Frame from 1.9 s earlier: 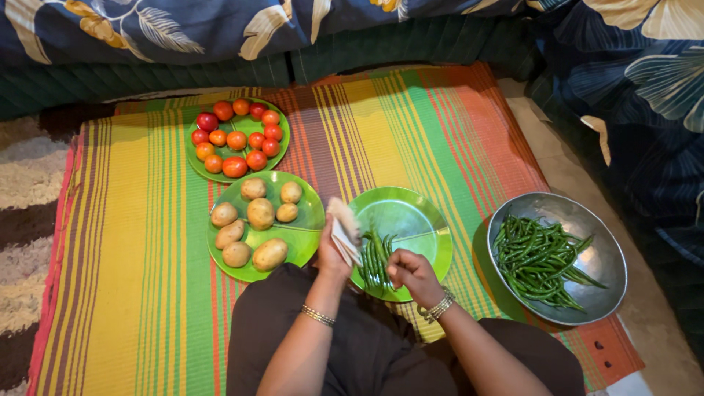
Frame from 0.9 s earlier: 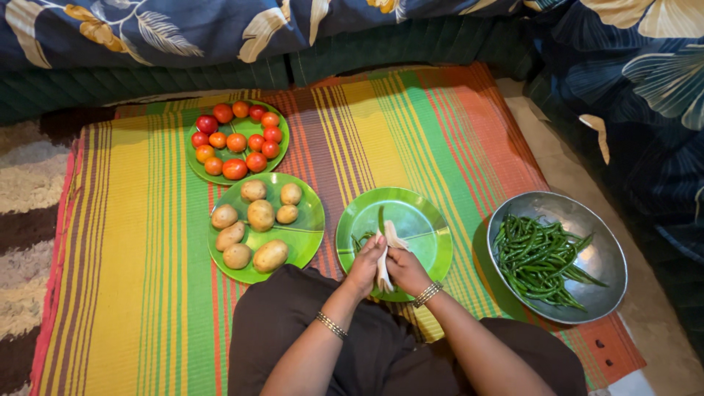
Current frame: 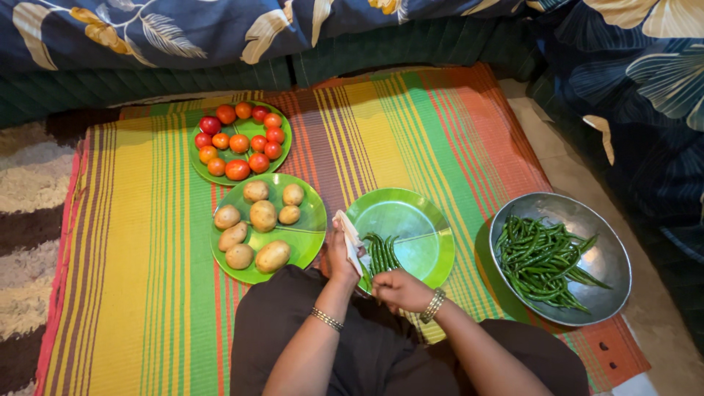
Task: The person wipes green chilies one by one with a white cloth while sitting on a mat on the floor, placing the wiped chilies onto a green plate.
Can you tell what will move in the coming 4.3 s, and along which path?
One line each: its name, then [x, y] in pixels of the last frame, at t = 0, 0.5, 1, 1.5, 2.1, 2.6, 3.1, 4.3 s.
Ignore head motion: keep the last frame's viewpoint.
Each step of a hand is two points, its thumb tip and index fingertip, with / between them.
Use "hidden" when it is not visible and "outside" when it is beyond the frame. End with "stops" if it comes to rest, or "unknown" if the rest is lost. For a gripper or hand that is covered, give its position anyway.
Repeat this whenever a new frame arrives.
white cloth: [350, 240] [369, 238] [388, 255] [365, 257] [341, 249] stops
long green chili: [391, 228] [396, 230] [390, 219] [397, 228] [406, 240] [408, 260] [405, 253] [406, 268]
left hand: [336, 225]/[346, 220] [344, 227]/[368, 218] [377, 235]/[387, 231] [355, 229]/[367, 237] [307, 216]/[323, 224] [310, 217]/[326, 224] [313, 217]/[330, 225] [315, 216]/[333, 224]
right hand: [378, 292]/[378, 298] [398, 252]/[397, 260] [387, 263]/[383, 266] [373, 279]/[376, 283] [422, 263]/[422, 270] [417, 271]/[430, 272] [410, 264]/[414, 262] [414, 253]/[415, 252]

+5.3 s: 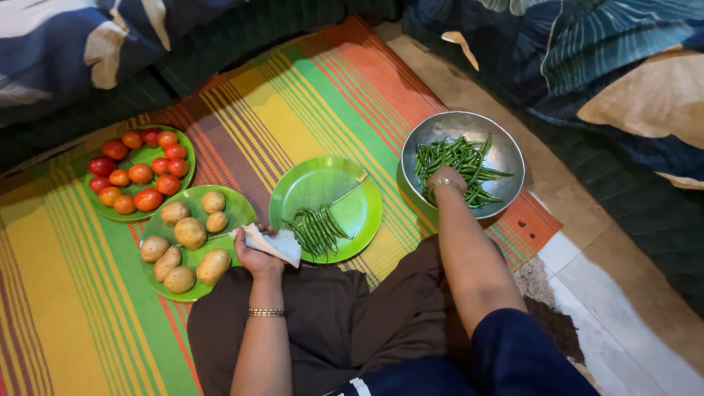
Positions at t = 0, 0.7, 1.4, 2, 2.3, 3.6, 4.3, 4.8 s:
white cloth: [275, 244] [287, 249] [327, 234] [320, 232] [315, 232] [264, 246] [265, 229] [289, 221]
curved green chili: hidden hidden hidden hidden hidden [465, 135] [250, 239] [308, 262]
left hand: [234, 230]/[246, 225] [251, 230]/[269, 222] [283, 228]/[303, 209] [279, 225]/[296, 208] [276, 225]/[290, 209] [211, 231]/[249, 211] [222, 224]/[242, 202] [299, 232]/[289, 244]
right hand: [435, 180]/[441, 179] [429, 175]/[431, 172] [428, 158]/[427, 157] [434, 148]/[443, 142] [431, 150]/[436, 149] [441, 138]/[457, 131] [280, 229]/[278, 222] [291, 224]/[284, 195]

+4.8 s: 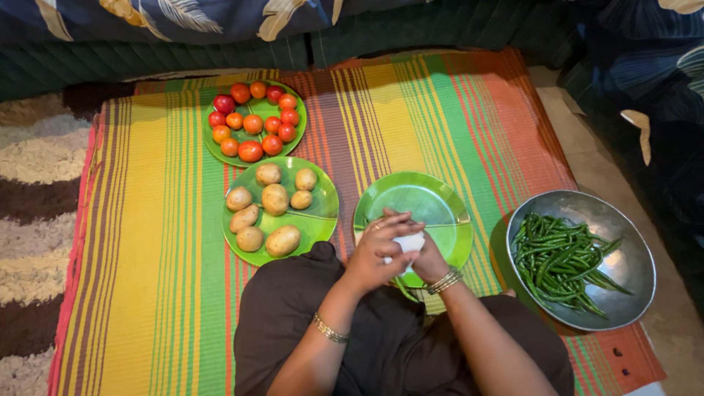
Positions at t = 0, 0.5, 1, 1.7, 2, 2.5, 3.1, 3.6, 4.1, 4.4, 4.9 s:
white cloth: [405, 244] [397, 231] [415, 232] hidden hidden [412, 243] [424, 260] [424, 267] [395, 239] [386, 210] [389, 211]
curved green chili: [404, 289] hidden hidden hidden hidden hidden hidden [438, 216] [470, 187] [425, 190] [376, 214]
left hand: [413, 261]/[396, 266] [428, 263]/[440, 236] [402, 247]/[402, 216] [401, 254]/[402, 255] [396, 254]/[399, 258] [409, 232]/[414, 233] [419, 240]/[429, 245] [420, 247]/[430, 249] [387, 228]/[397, 225] [361, 214]/[385, 206] [378, 226]/[385, 219]
right hand: [394, 242]/[396, 210] [428, 228]/[420, 223] [423, 230]/[418, 219] [389, 263]/[381, 258] [396, 260]/[388, 256] [445, 216]/[437, 212] [425, 223]/[428, 223] [449, 197]/[450, 201] [483, 185]/[482, 189] [440, 202]/[448, 199] [396, 226]/[396, 226]

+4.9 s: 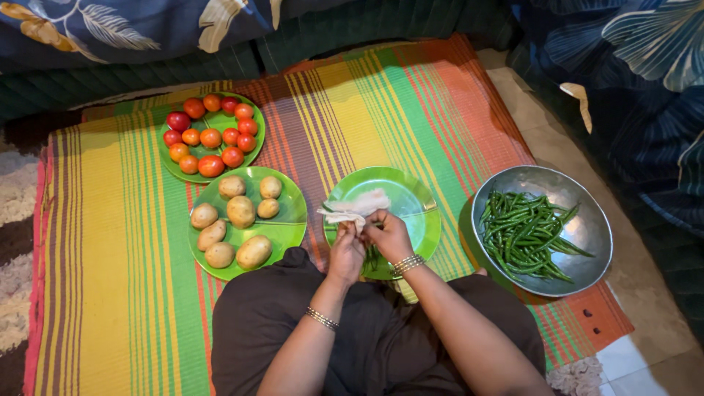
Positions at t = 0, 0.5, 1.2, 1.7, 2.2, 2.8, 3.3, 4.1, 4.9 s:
white cloth: [356, 209] [325, 220] [301, 224] [274, 222] [322, 224] [312, 220] [313, 220] [338, 224] [317, 203]
curved green chili: [343, 213] [342, 229] [341, 252] [319, 240] [353, 250] [396, 223] [387, 226] [382, 217] [382, 217]
left hand: [347, 224]/[353, 217] [321, 221]/[321, 210] [289, 210]/[305, 216] [265, 210]/[281, 214] [306, 212]/[321, 222] [294, 216]/[304, 205] [294, 217]/[303, 204] [316, 219]/[316, 212] [298, 206]/[304, 193]
right hand: [364, 223]/[364, 222] [345, 249]/[352, 247] [358, 257]/[361, 261] [389, 252]/[389, 252] [362, 262]/[366, 254] [398, 240]/[406, 233] [388, 247]/[395, 237] [416, 226]/[441, 223] [405, 163]/[393, 162]

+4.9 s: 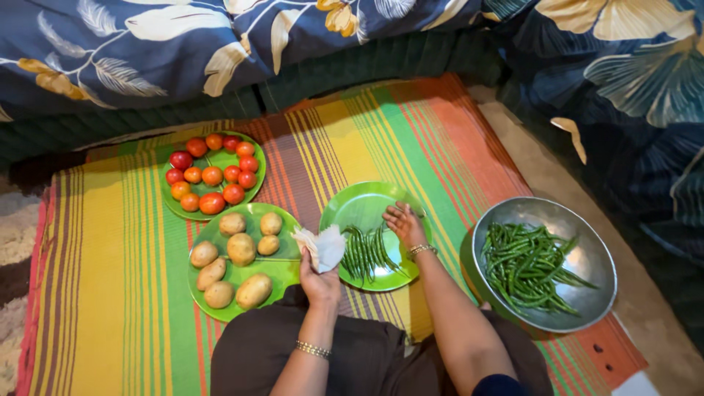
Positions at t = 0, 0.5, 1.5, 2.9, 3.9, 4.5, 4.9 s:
white cloth: [321, 246] [328, 247] [329, 247] [319, 256] [353, 268] [369, 282] [370, 285]
left hand: [303, 249]/[309, 235] [306, 248]/[312, 232] [307, 249]/[312, 232] [307, 258]/[315, 246] [320, 256]/[346, 248] [340, 264]/[369, 273] [366, 277]/[352, 281]
right hand: [408, 202]/[396, 200] [384, 209]/[377, 208] [371, 216]/[368, 218] [492, 219]/[497, 220] [373, 278]/[369, 271] [381, 270]/[379, 261] [381, 272]/[373, 261]

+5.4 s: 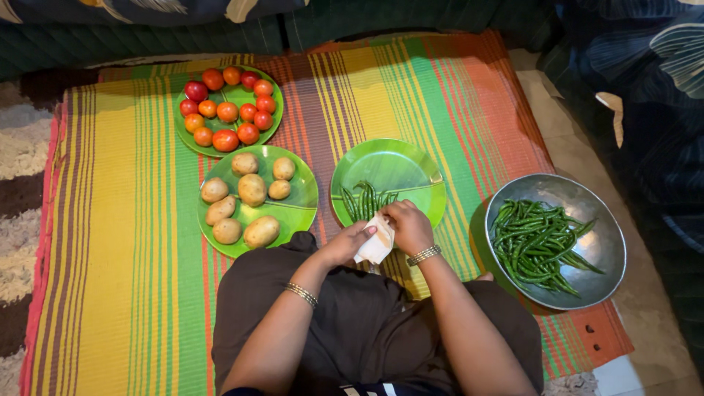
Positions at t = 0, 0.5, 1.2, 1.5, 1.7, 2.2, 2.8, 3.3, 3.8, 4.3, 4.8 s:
white cloth: [376, 240] [369, 225] [343, 206] [344, 216] [348, 216] [328, 216] [306, 208] [319, 209] [339, 215] [336, 214] [344, 207]
curved green chili: hidden [430, 174] [344, 203] hidden hidden hidden hidden [408, 221] [402, 226] [403, 217] [403, 217]
left hand: [374, 227]/[378, 236] [358, 216]/[368, 220] [317, 202]/[340, 193] [325, 204]/[344, 199] [333, 204]/[348, 205] [314, 199]/[329, 207] [293, 197]/[307, 198] [301, 200]/[316, 193] [322, 203]/[338, 199] [318, 202]/[334, 195] [325, 200]/[338, 193]
right hand: [384, 222]/[382, 216] [437, 182]/[440, 178] [364, 221]/[363, 220] [353, 231]/[357, 228] [354, 234]/[353, 231] [340, 245]/[347, 244] [389, 257]/[394, 260] [416, 233]/[421, 228] [405, 227]/[411, 225] [424, 200]/[428, 199] [538, 217]/[539, 222]

